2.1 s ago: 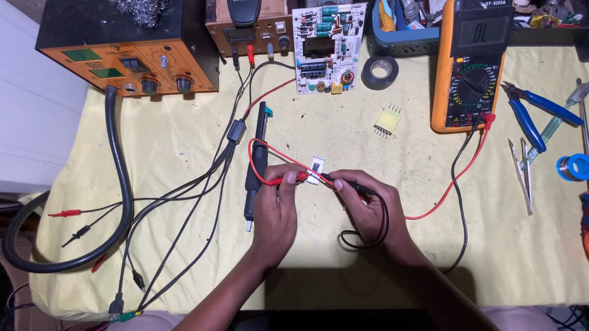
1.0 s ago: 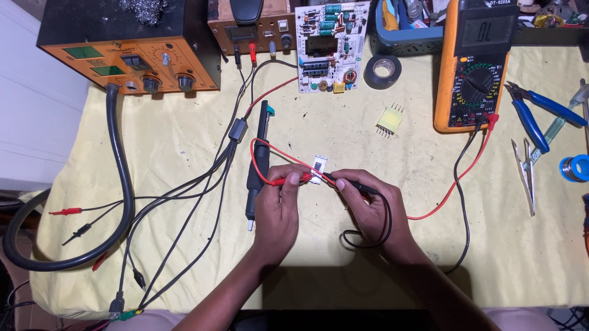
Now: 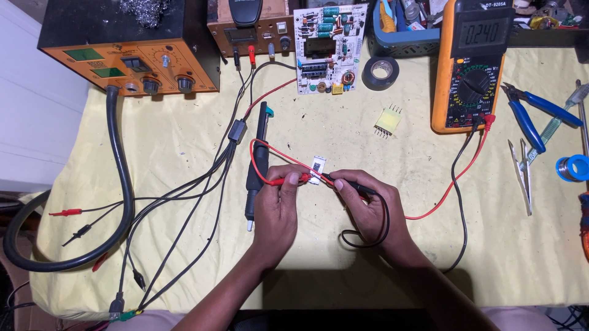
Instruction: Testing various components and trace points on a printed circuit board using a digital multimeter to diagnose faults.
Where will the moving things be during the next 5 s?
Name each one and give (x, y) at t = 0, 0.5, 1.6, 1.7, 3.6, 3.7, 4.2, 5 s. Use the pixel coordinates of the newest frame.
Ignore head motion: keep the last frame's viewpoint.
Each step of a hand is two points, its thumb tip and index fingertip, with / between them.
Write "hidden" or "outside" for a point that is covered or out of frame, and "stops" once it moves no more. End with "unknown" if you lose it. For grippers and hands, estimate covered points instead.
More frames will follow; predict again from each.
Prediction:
small black component on white plate: (317, 169) (317, 169) (317, 169) (317, 169) (317, 169) (317, 169) (326, 174) (374, 193)
red multimeter probe: (290, 179) (291, 179) (288, 179) (289, 179) (477, 236) (495, 218) (485, 207) (532, 187)
black multimeter probe: (349, 184) (350, 184) (351, 184) (352, 185) (516, 186) (551, 175) (509, 168) (586, 156)
left hand: (291, 176)/(304, 174) (291, 175)/(304, 173) (289, 176)/(300, 174) (288, 175)/(300, 173) outside outside/(399, 315) (324, 187)/(309, 181) (334, 170)/(319, 149)
right hand: (339, 184)/(330, 180) (339, 184)/(330, 180) (340, 184)/(330, 183) (341, 184)/(331, 182) (511, 206)/(505, 198) (544, 177)/(539, 173) (504, 168)/(487, 163) outside/(559, 144)

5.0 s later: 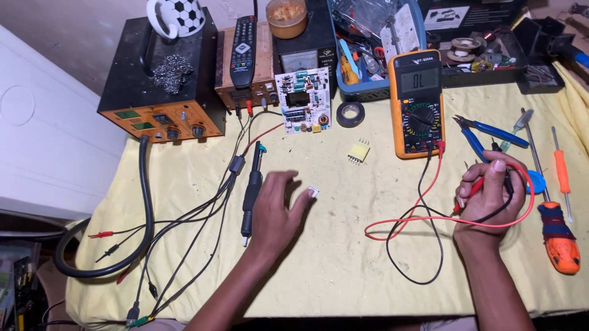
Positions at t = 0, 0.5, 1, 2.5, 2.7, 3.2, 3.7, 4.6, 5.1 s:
white circuit board with green underside: (305, 101) (306, 99) (326, 187) (318, 227) (316, 232) (322, 217) (326, 209) (318, 205) (319, 205)
small black component on white plate: (314, 192) (312, 173) stops
red multimeter probe: (469, 194) (453, 182) hidden hidden hidden (398, 182) (373, 194) (285, 249) (277, 232)
black multimeter probe: (502, 165) (475, 150) (438, 166) (413, 181) (410, 180) (410, 166) (394, 177) (378, 190) (367, 196)
left hand: (308, 188)/(297, 173) (280, 104)/(284, 102) (296, 183)/(307, 184) (297, 208)/(312, 193) (298, 210)/(310, 200) (317, 195)/(320, 189) (318, 186)/(322, 179) (298, 249)/(301, 240) (288, 230)/(295, 221)
right hand: (503, 158)/(485, 158) (478, 148)/(462, 149) (449, 168)/(424, 178) (407, 181)/(393, 183) (402, 182)/(391, 182) (395, 178)/(391, 164) (365, 197)/(371, 173) (358, 208)/(357, 199) (354, 206)/(347, 195)

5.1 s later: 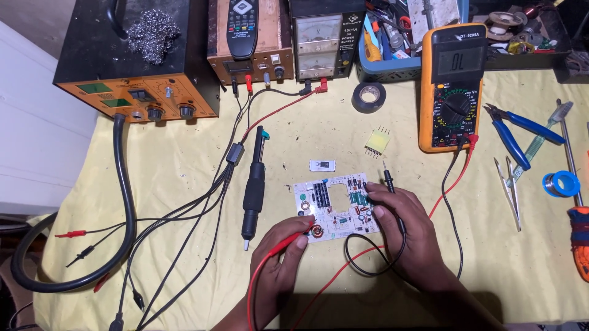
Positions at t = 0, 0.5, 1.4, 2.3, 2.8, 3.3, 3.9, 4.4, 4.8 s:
red multimeter probe: (289, 240) (290, 236) (274, 229) (270, 225) (265, 228) (265, 229) (264, 227) stops
black multimeter probe: (394, 198) (393, 199) (419, 192) (426, 191) stops
left hand: (303, 238)/(310, 226) (303, 234)/(309, 223) (284, 231)/(294, 224) (280, 225)/(288, 220) (276, 230)/(285, 227) (275, 232)/(284, 227) (275, 229)/(284, 225) (277, 225)/(287, 220) (279, 226)/(287, 221)
right hand: (378, 209)/(369, 196) (372, 212)/(371, 195) (394, 208)/(397, 189) (394, 215)/(405, 193) (394, 219)/(408, 196) (393, 220)/(411, 197) (391, 222)/(408, 197) (391, 219)/(405, 195) (391, 217)/(402, 195)

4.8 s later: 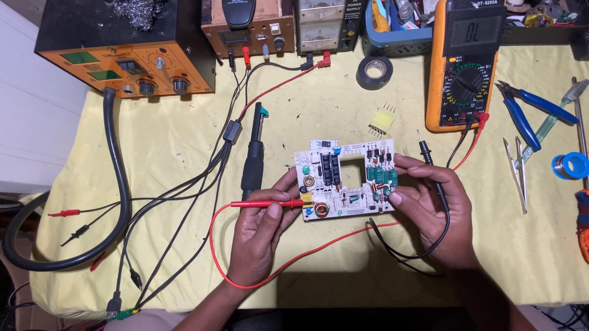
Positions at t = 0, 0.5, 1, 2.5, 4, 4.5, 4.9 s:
white circuit board with green underside: (345, 180) (345, 179) (343, 173) (341, 149) (342, 146) (341, 154) (368, 164)
red multimeter probe: (267, 204) (269, 203) (273, 194) (276, 172) (274, 171) (271, 172) (264, 177)
black multimeter probe: (433, 173) (432, 171) (426, 167) (412, 151) (415, 153) (416, 159) (451, 163)
left hand: (279, 206)/(288, 201) (280, 205)/(288, 200) (283, 197)/(291, 192) (287, 172)/(296, 167) (282, 173)/(292, 167) (279, 172)/(290, 166) (265, 178)/(280, 173)
right hand: (395, 199)/(408, 176) (395, 196)/(410, 174) (390, 184)/(404, 164) (383, 162)/(390, 144) (383, 164)/(393, 149) (390, 168)/(393, 158) (411, 169)/(425, 162)

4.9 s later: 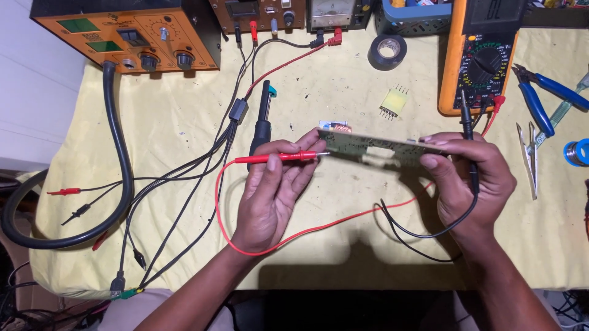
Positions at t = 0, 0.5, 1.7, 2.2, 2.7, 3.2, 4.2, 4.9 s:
white circuit board with green underside: (382, 147) (358, 156) (351, 164) stops
red multimeter probe: (277, 157) (289, 159) (312, 148) (316, 151) stops
black multimeter probe: (470, 147) (432, 140) (384, 156) stops
left hand: (278, 158)/(294, 153) (292, 157)/(310, 157) (325, 149)/(331, 136) (328, 151)/(337, 137) (327, 149)/(337, 138) (329, 149)/(340, 138) stops
right hand: (427, 153)/(443, 146) (398, 144)/(409, 135) (373, 156)/(363, 143) (378, 152)/(367, 146) stops

